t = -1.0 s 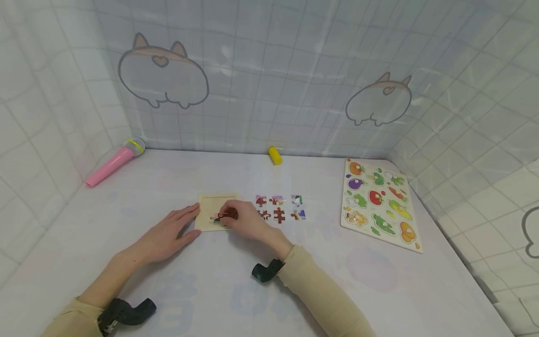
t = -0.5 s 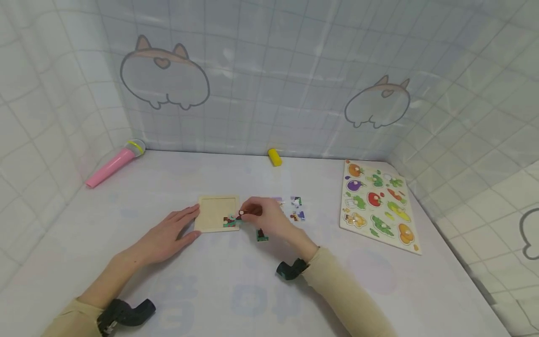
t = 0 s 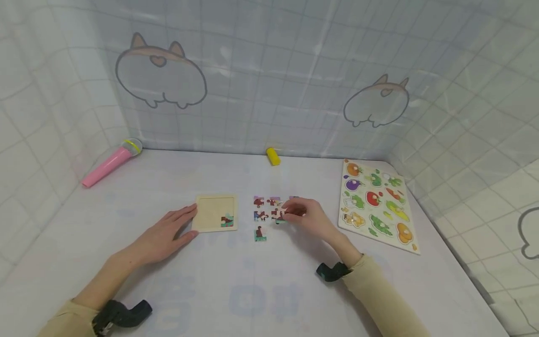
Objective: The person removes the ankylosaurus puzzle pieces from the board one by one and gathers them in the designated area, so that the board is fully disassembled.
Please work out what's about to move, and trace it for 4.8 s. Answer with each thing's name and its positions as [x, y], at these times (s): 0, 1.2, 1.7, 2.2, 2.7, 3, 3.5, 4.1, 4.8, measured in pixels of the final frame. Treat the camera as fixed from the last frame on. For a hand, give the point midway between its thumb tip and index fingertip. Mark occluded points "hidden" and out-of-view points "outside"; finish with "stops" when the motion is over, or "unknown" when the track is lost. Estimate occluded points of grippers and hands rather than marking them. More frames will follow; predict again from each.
red, white and green jigsaw edge piece: [280, 218] [278, 232] stops
right hand: [275, 215] [273, 232] [273, 232] [273, 232] [273, 233] [273, 232] [283, 219] [281, 219] [223, 210]

